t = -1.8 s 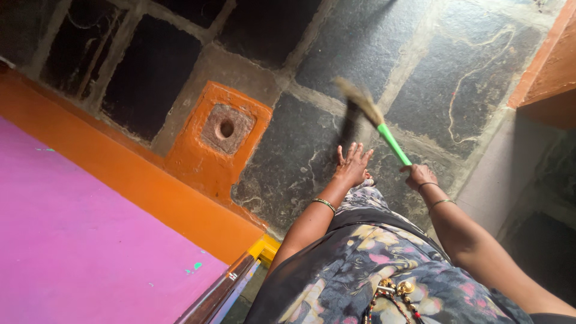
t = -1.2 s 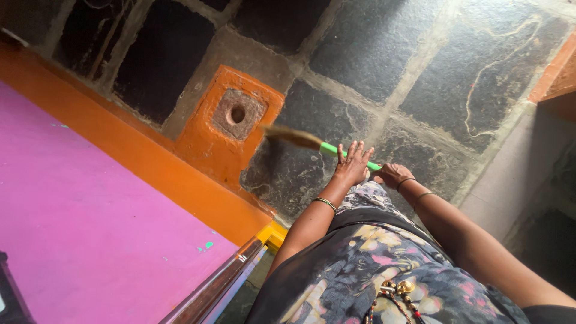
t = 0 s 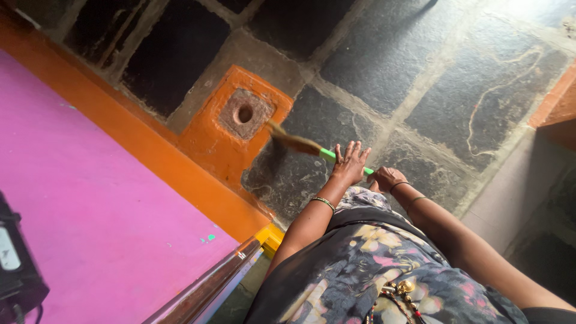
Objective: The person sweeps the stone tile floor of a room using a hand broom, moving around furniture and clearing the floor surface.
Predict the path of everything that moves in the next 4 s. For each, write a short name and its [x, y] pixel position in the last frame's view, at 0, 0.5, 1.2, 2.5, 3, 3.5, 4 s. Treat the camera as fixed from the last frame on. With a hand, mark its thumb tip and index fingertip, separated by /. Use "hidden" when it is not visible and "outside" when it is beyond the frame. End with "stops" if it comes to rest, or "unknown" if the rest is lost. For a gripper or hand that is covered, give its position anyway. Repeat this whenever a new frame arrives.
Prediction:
grass hand broom with green handle: [324, 152] [366, 130] [304, 133] [316, 91] [289, 53] [275, 78] [274, 46]
left hand: [361, 168]/[369, 147] [343, 167]/[348, 146] [328, 144]/[333, 123] [306, 97]/[314, 77] [289, 90]/[299, 71] [262, 93]/[275, 76] [251, 89]/[262, 72]
right hand: [381, 185]/[368, 181] [393, 175]/[380, 168] [359, 154]/[346, 156] [349, 125]/[336, 123] [314, 107]/[307, 99] [304, 117]/[295, 113] [282, 100]/[280, 93]

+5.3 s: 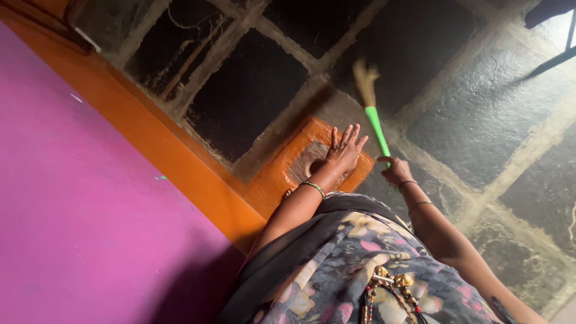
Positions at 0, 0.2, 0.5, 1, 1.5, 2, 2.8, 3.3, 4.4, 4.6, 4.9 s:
grass hand broom with green handle: [371, 112] [310, 127] [294, 151] [327, 111] [254, 94] [298, 66] [343, 5] [346, 32] [402, 64] [433, 84] [453, 117]
left hand: [353, 154]/[365, 135] [335, 152]/[346, 133] [312, 155]/[324, 135] [286, 139]/[296, 123] [272, 102]/[284, 86] [278, 62]/[294, 48] [313, 27]/[334, 17] [312, 9]/[336, 6] [380, 24]/[406, 31] [396, 32]/[421, 43] [402, 60]/[422, 72]
right hand: [385, 172]/[379, 158] [354, 178]/[343, 167] [343, 187]/[328, 181] [334, 163]/[336, 148] [301, 129]/[285, 120] [324, 104]/[313, 98] [326, 66]/[327, 54] [321, 73]/[326, 64] [366, 98]/[372, 93] [385, 106]/[395, 104] [379, 125]/[399, 136]

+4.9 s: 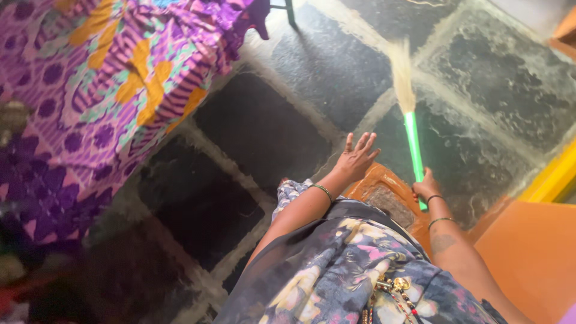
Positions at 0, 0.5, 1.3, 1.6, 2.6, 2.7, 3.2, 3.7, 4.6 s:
grass hand broom with green handle: [409, 117] [413, 155] [415, 72] [410, 105] [492, 80] [489, 97] [466, 47] [555, 73] [492, 11]
left hand: [362, 167]/[377, 149] [366, 138]/[388, 126] [361, 98]/[383, 89] [364, 97]/[385, 83] [427, 71]/[446, 64] [427, 71]/[447, 64] [453, 71]/[474, 58] [475, 76]/[496, 72] [473, 42]/[495, 35]
right hand: [414, 185]/[423, 165] [382, 144]/[383, 147] [381, 99]/[382, 104] [387, 93]/[388, 95] [450, 84]/[448, 87] [456, 85]/[452, 89] [447, 76]/[446, 79] [499, 86]/[499, 91] [470, 55]/[477, 56]

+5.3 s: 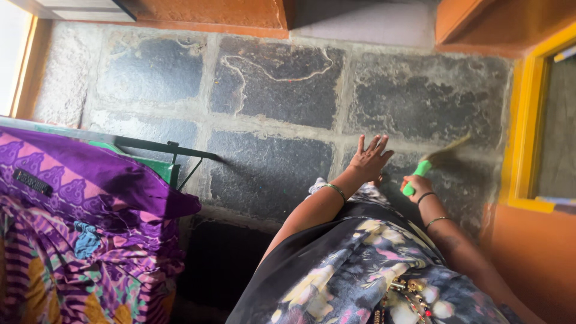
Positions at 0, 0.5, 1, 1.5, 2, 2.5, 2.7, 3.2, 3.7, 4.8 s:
grass hand broom with green handle: [425, 165] [389, 93] [478, 90] [431, 82] [402, 37] [430, 48] [397, 37] [355, 4] outside [348, 7]
left hand: [376, 181]/[391, 151] [397, 134]/[409, 117] [422, 113]/[434, 98] [416, 115]/[426, 98] [428, 95]/[433, 79] [399, 73]/[405, 57] [385, 67]/[390, 51] [385, 51]/[388, 35] [397, 20]/[397, 3] [390, 27]/[389, 8]
right hand: [399, 170]/[401, 172] [407, 143]/[416, 122] [451, 115]/[454, 117] [423, 114]/[425, 111] [433, 97]/[438, 76] [420, 72]/[418, 64] [393, 70]/[387, 65] [393, 50]/[388, 33] [420, 4]/outside [420, 18]/[398, 11]

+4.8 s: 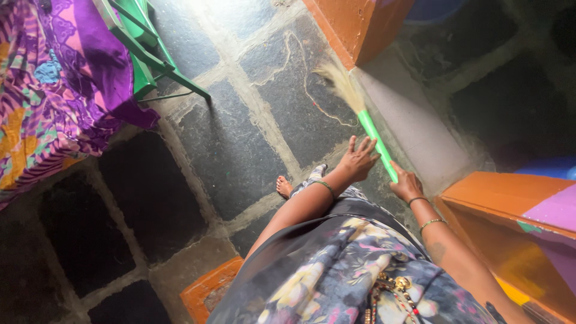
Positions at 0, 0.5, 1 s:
grass hand broom with green handle: [364, 116] [355, 128] [317, 101]
left hand: [362, 168]/[378, 154] [347, 164]/[361, 151] [332, 155]/[343, 140]
right hand: [396, 183]/[392, 160] [372, 171]/[370, 160] [342, 156]/[342, 137]

